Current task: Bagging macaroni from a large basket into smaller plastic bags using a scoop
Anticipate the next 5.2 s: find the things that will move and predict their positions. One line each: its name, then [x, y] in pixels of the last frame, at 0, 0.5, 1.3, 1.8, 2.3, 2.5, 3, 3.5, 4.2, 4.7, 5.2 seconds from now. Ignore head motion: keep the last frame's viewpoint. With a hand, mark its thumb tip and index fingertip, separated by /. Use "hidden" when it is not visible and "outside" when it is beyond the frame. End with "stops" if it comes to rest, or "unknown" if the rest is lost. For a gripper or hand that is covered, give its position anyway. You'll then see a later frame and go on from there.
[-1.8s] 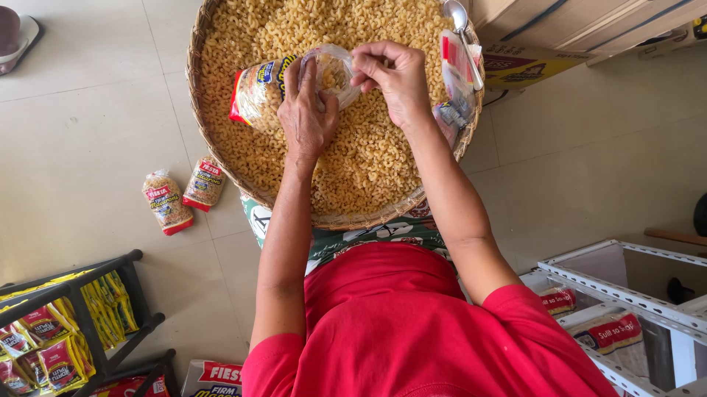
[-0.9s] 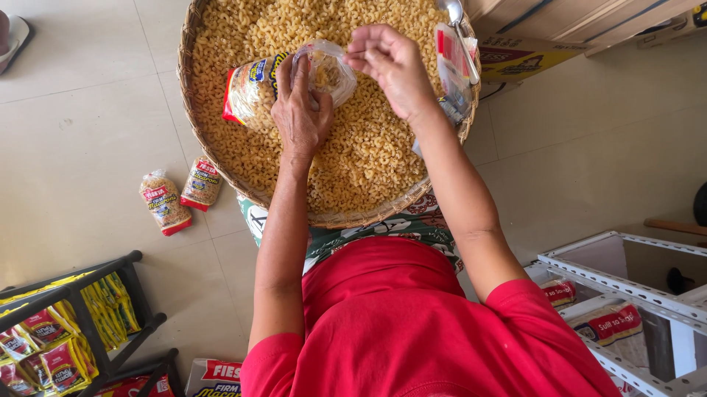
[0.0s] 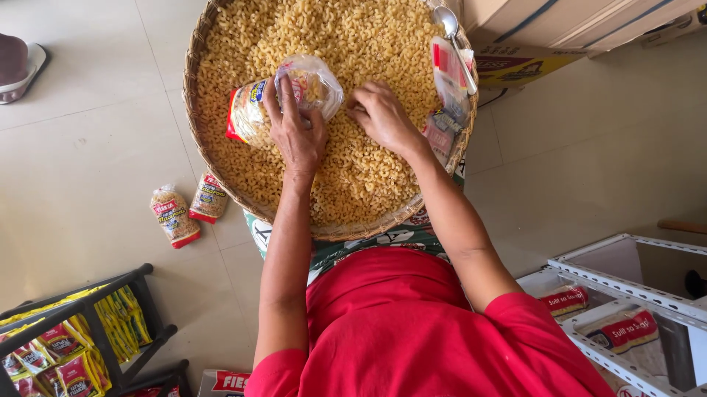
right hand: [352, 116]/[351, 108] [379, 70]/[375, 64] [359, 105]/[353, 100] [365, 57]/[359, 54] [362, 65]/[362, 65] [353, 84]/[352, 75] [382, 51]/[382, 39] [351, 77]/[354, 76] [353, 55]/[350, 47] [352, 66]/[354, 63] [352, 59]/[350, 43]

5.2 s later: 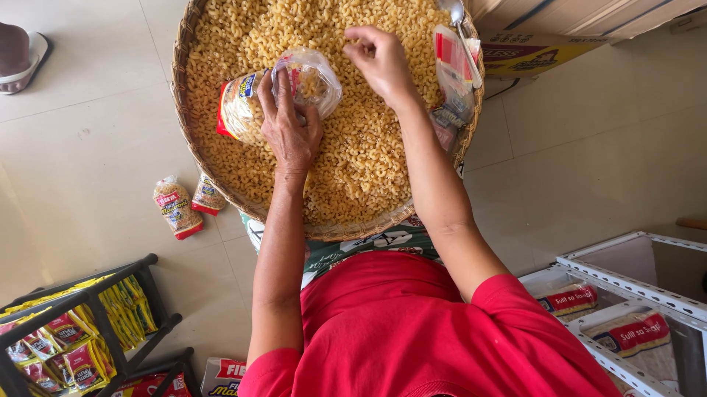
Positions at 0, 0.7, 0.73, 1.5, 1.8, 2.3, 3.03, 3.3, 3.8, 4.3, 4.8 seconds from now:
right hand: [346, 52]/[344, 34] [386, 33]/[388, 35] [386, 36]/[385, 32] [353, 68]/[354, 69] [344, 60]/[351, 43] [350, 55]/[358, 57] [383, 29]/[382, 38] [378, 44]/[368, 31] [349, 57]/[353, 53] [383, 32]/[378, 35] [348, 88]/[343, 83]

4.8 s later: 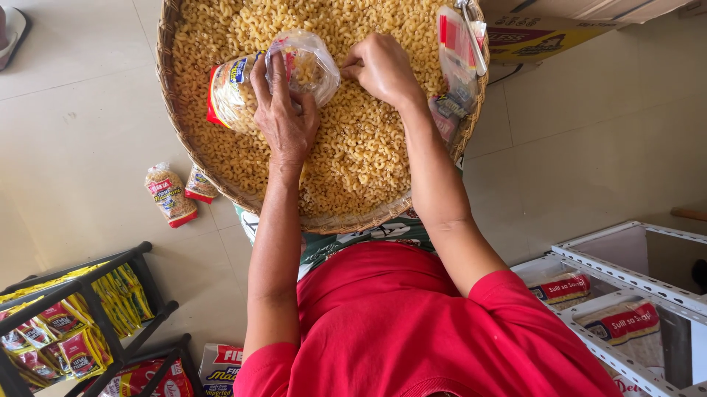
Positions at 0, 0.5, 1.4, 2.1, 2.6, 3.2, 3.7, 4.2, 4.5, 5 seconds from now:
right hand: [346, 72]/[341, 66] [342, 70]/[339, 68] [347, 50]/[349, 52] [348, 84]/[350, 70] [364, 29]/[371, 35] [348, 61]/[348, 55] [387, 14]/[393, 5] [369, 43]/[374, 41] [366, 28]/[371, 27] [381, 8]/outside

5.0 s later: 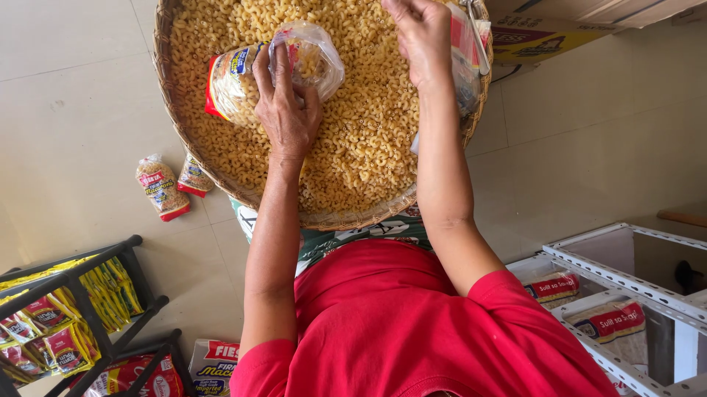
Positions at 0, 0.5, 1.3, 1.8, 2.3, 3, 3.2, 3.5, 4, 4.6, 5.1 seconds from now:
small handful of macaroni pieces: hidden hidden hidden hidden [359, 38] [349, 45] [349, 52] [342, 54] [373, 40] [362, 53] [353, 52]
left hand: [297, 89]/[282, 45] [298, 90]/[282, 42] [307, 88]/[292, 33] [313, 87]/[295, 43] [313, 86]/[297, 43] stops
right hand: [388, 2]/outside [363, 55]/[370, 53] [336, 55]/[340, 48] [332, 30]/[326, 36] [363, 36]/[355, 16] [335, 55]/[327, 33] [335, 58]/[327, 38] [328, 57]/[324, 43] [370, 48]/[360, 22] [341, 62]/[340, 50] [328, 57]/[329, 54]

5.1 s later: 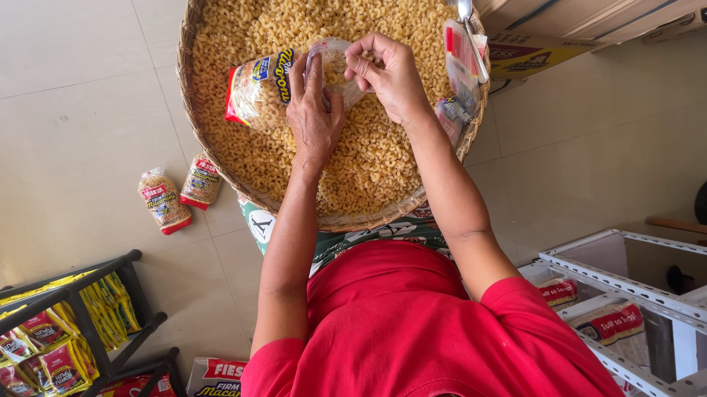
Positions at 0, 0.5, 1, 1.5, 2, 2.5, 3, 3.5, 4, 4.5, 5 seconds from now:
small handful of macaroni pieces: [370, 57] [374, 59] [370, 62] [372, 61] [375, 60] [377, 59] [374, 55] [378, 52] [382, 49] [378, 52] hidden
right hand: [346, 63]/[347, 59] [349, 58]/[344, 51] [365, 61]/[354, 46] [367, 54]/[361, 41] [396, 66]/[388, 48] [353, 65]/[355, 57] [348, 60]/[353, 54] [353, 52]/[352, 48] [378, 54]/[372, 35] [352, 61]/[348, 35] [360, 60]/[353, 43]

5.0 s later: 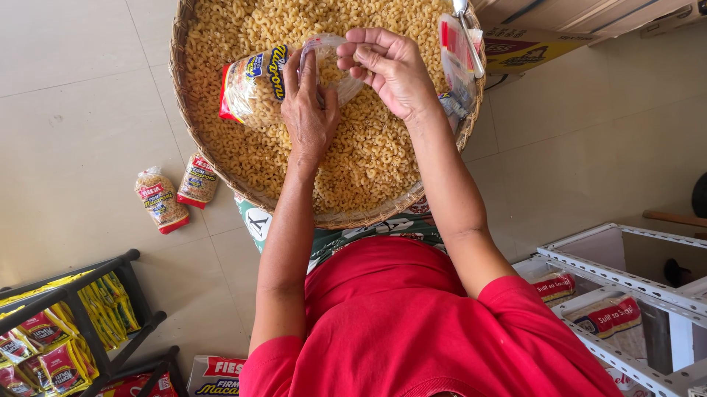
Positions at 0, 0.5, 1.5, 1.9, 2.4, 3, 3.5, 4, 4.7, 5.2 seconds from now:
right hand: [355, 56]/[347, 37] [335, 51]/[329, 37] [354, 52]/[354, 33] [360, 41]/[353, 26] [366, 47]/[362, 17] [337, 64]/[328, 46] [354, 58]/[344, 16] [350, 51]/[333, 36] [344, 66]/[329, 50] [343, 66]/[328, 39]

